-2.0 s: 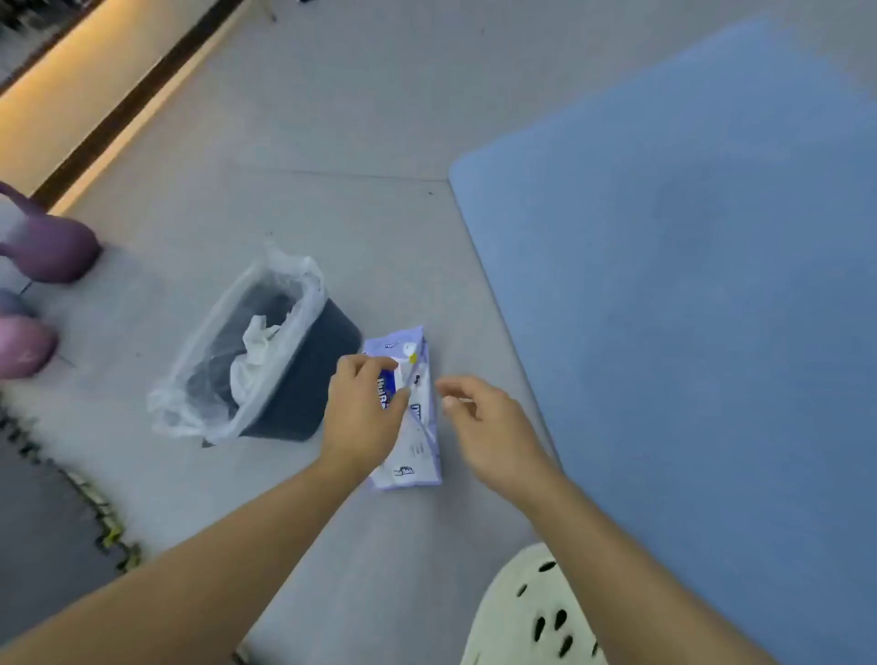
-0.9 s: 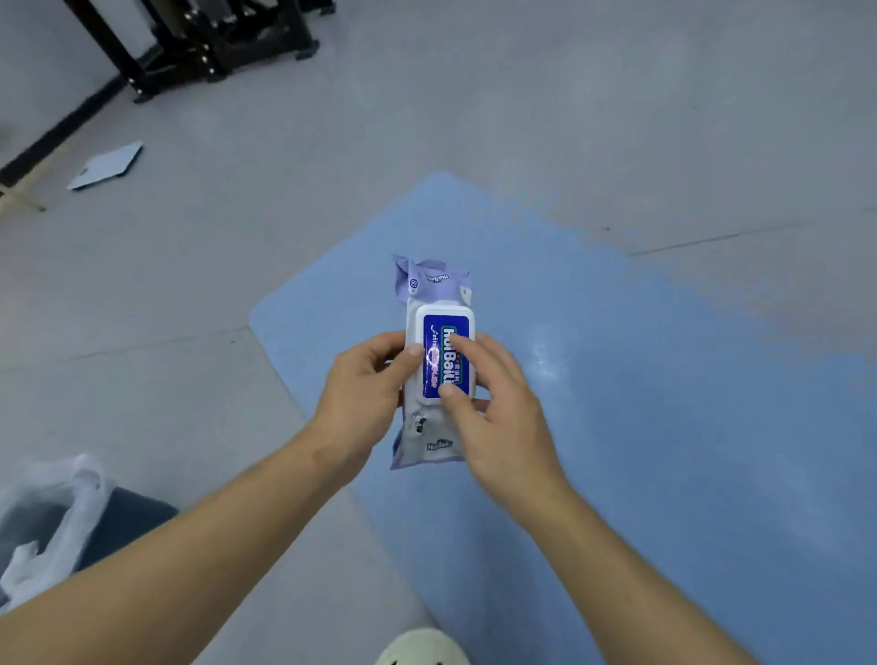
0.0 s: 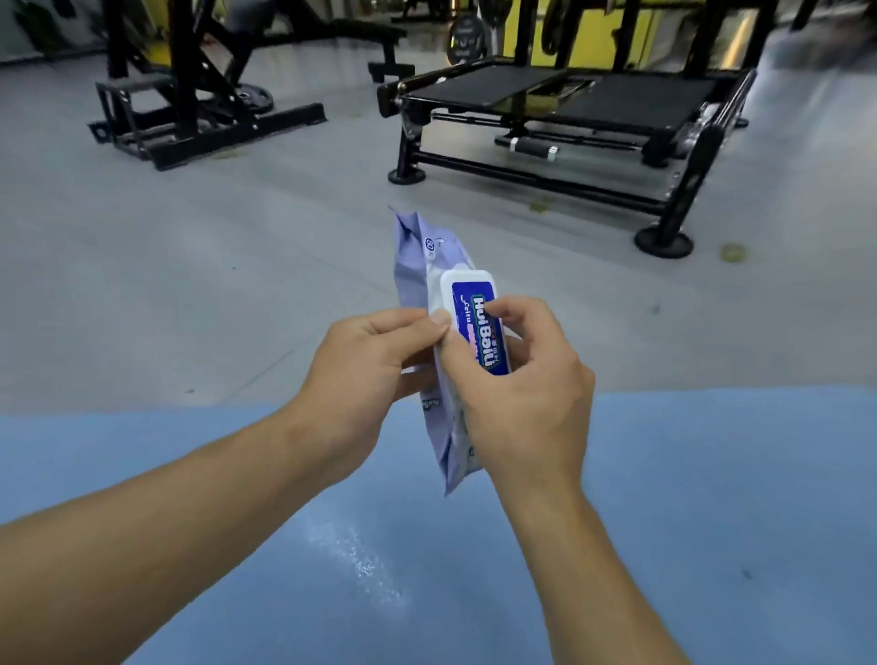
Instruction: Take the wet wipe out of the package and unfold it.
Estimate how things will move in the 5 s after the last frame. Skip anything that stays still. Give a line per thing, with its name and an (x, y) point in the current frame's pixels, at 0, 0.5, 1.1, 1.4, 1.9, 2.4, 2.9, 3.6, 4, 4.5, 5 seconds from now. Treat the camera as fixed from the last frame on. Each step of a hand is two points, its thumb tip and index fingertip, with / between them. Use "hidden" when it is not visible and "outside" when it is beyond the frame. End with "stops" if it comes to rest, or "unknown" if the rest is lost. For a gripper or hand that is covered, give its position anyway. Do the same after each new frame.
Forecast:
purple and white wet wipe package: (451, 343) (444, 350) (432, 367) (427, 374) (418, 385) (431, 394) (440, 362) (428, 347) (420, 327) (290, 285) outside
white wet wipe: hidden hidden hidden (418, 347) (393, 350) (385, 331) (360, 329) (386, 423) (393, 418) (209, 278) outside
left hand: (443, 320)/(463, 330) (425, 316)/(452, 320) (440, 359)/(426, 322) (427, 361)/(426, 344) (394, 333)/(400, 336) (343, 297)/(353, 300) (380, 326)/(380, 323) (429, 319)/(443, 329) (418, 319)/(431, 310) (271, 281)/(286, 254) outside
right hand: (449, 329)/(482, 316) (503, 310)/(480, 313) (491, 329)/(490, 317) (486, 335)/(485, 324) (476, 343)/(473, 333) (491, 352)/(483, 340) (509, 332)/(505, 318) (439, 338)/(428, 311) (413, 344)/(413, 311) (242, 331)/(252, 310) outside

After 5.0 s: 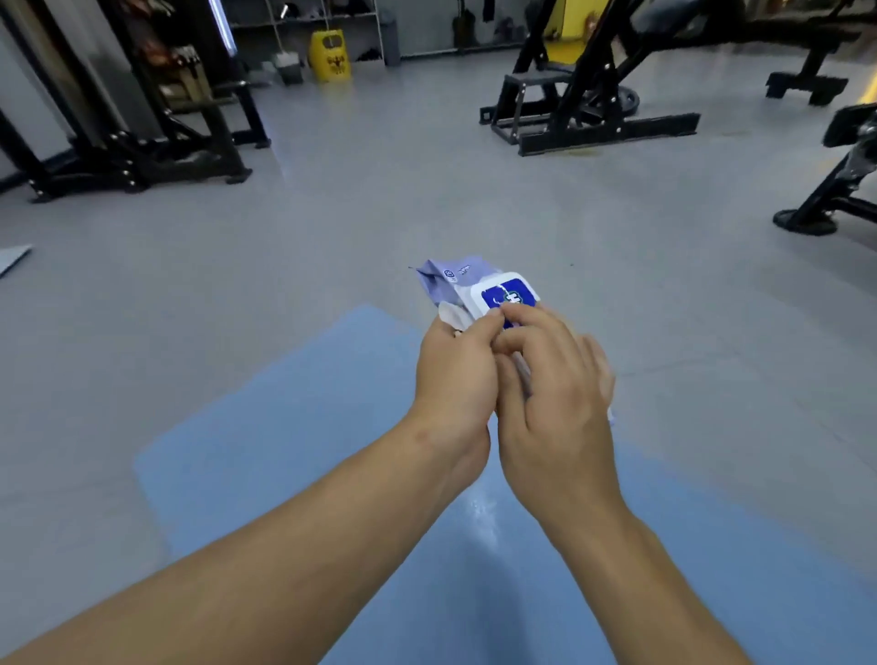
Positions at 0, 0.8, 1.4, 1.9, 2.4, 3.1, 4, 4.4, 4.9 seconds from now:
purple and white wet wipe package: (491, 302) (119, 498) outside outside outside hidden hidden hidden hidden
white wet wipe: (452, 318) (73, 536) outside (67, 565) (349, 455) outside outside outside outside
left hand: (508, 323)/(519, 311) (59, 525)/(69, 523) outside (29, 569)/(32, 559) (334, 436)/(347, 433) outside outside outside outside
right hand: (508, 361)/(489, 362) (95, 502)/(76, 511) outside (87, 536)/(76, 539) (342, 434)/(329, 436) outside outside outside outside

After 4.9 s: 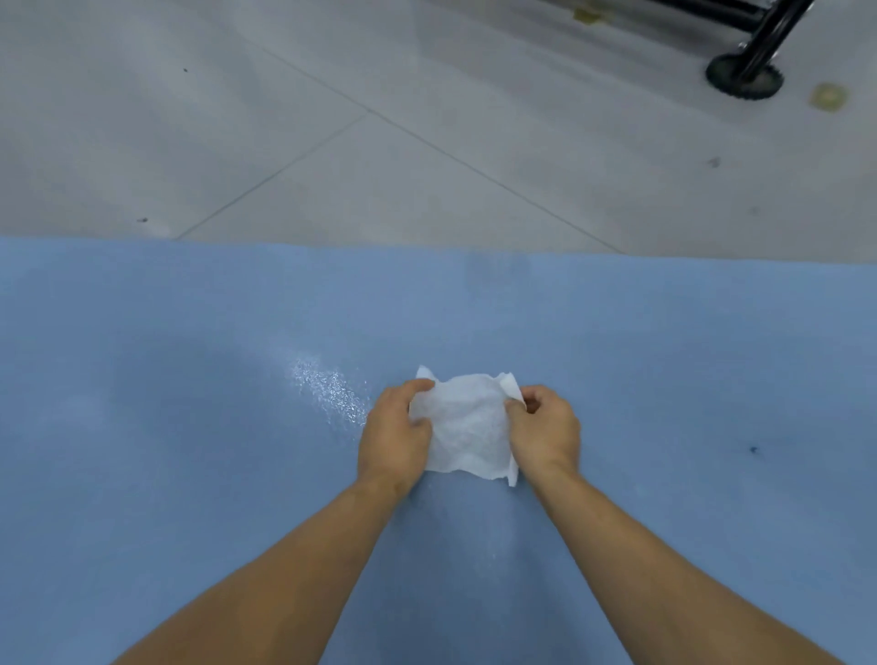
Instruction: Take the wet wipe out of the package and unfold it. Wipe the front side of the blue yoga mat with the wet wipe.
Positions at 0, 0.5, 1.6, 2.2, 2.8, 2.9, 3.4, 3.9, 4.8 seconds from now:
white wet wipe: (467, 426) (439, 403) (440, 408) (443, 372) (489, 367) (480, 368) (443, 393) (475, 377) (418, 361)
left hand: (419, 426)/(433, 385) (434, 444)/(432, 396) (378, 444)/(355, 390) (371, 439)/(354, 386) (365, 446)/(352, 393) (362, 451)/(350, 396) (354, 465)/(347, 407) (323, 469)/(304, 410) (281, 469)/(261, 412)
right hand: (515, 402)/(510, 405) (433, 438)/(432, 416) (418, 485)/(414, 427) (430, 411)/(448, 361) (483, 398)/(511, 355) (473, 396)/(498, 353) (423, 465)/(437, 398) (457, 409)/(485, 357) (408, 384)/(433, 339)

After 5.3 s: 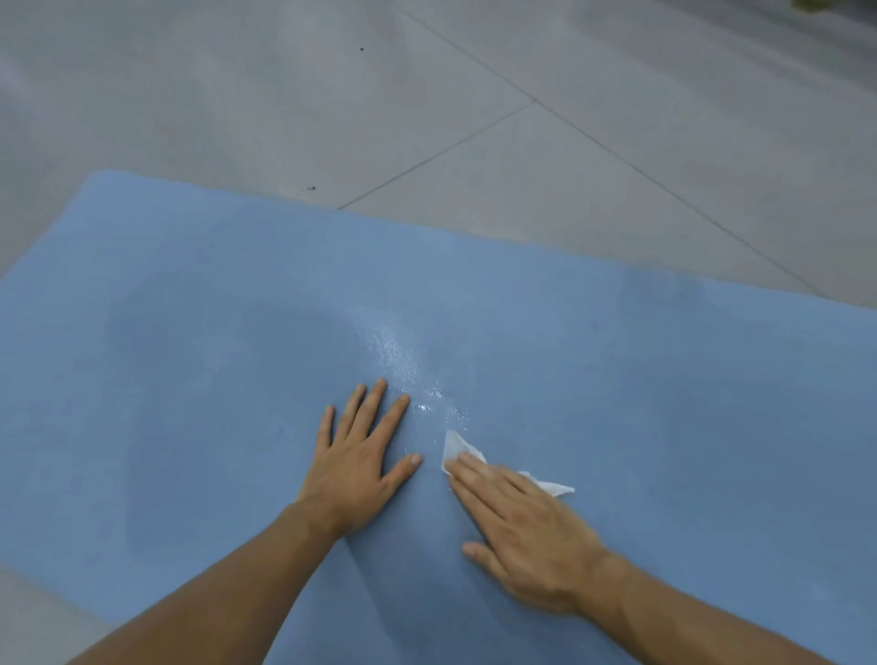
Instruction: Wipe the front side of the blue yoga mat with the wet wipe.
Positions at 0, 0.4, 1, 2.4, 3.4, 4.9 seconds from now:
white wet wipe: (473, 459) (522, 381) (437, 467) (573, 424) (649, 460) (472, 427)
left hand: (414, 451)/(401, 392) (398, 464)/(391, 407) (384, 479)/(372, 421) (437, 481)/(442, 427) (492, 480)/(501, 426) (408, 415)/(405, 369)
right hand: (467, 543)/(458, 475) (525, 393)/(545, 347) (428, 529)/(412, 459) (589, 469)/(577, 408) (655, 529)/(661, 468) (466, 507)/(472, 443)

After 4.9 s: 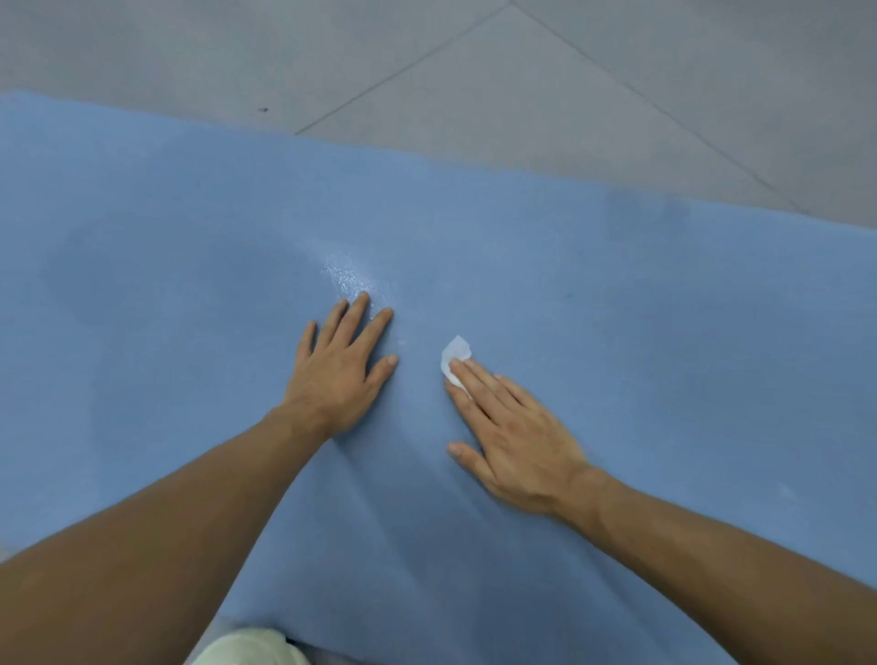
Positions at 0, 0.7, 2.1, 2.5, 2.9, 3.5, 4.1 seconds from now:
white wet wipe: (456, 361) (431, 262) (457, 373) (442, 365) (430, 346) (424, 333) (234, 322)
left hand: (390, 352)/(383, 305) (301, 339)/(290, 296) (455, 341)/(450, 323) (423, 337)/(421, 339) (416, 328)/(387, 331) (361, 335)/(351, 337) (195, 312)/(223, 311)
right hand: (454, 438)/(457, 376) (411, 304)/(434, 259) (466, 348)/(431, 312) (458, 350)/(451, 340) (469, 315)/(458, 319) (447, 302)/(427, 297) (400, 349)/(394, 330)

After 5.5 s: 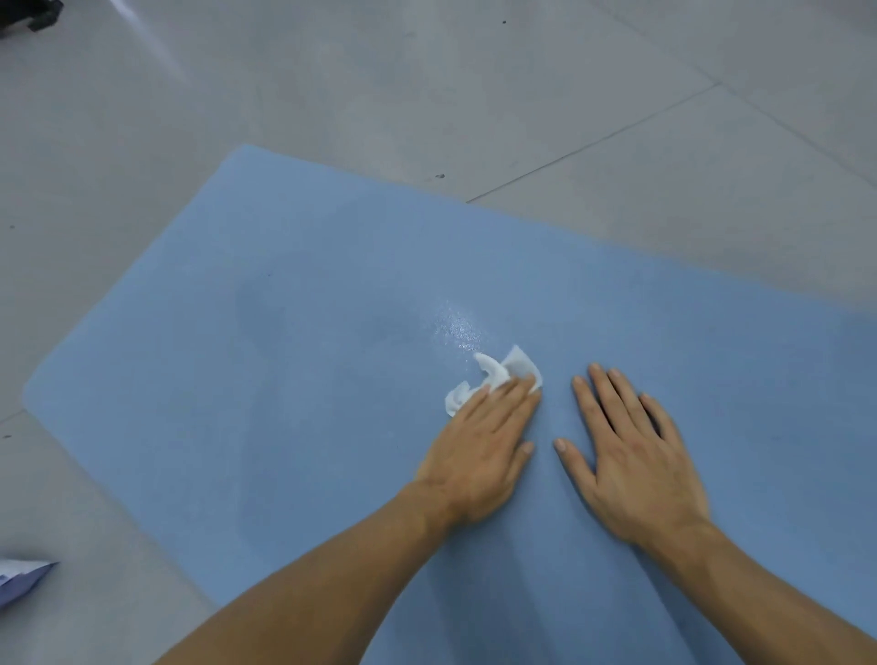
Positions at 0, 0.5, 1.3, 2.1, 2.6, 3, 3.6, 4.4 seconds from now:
white wet wipe: (495, 378) (393, 350) (471, 303) (540, 333) (519, 337) (576, 390) (571, 295) (583, 273)
left hand: (525, 440)/(533, 388) (404, 371)/(388, 333) (506, 361)/(498, 321) (568, 400)/(572, 354) (525, 325)/(522, 290) (596, 387)/(615, 346) (565, 309)/(565, 273) (576, 264)/(592, 234)
right hand: (570, 440)/(591, 383) (594, 399)/(621, 349) (599, 395)/(625, 344) (598, 394)/(623, 341) (597, 392)/(624, 341) (596, 391)/(641, 337) stops

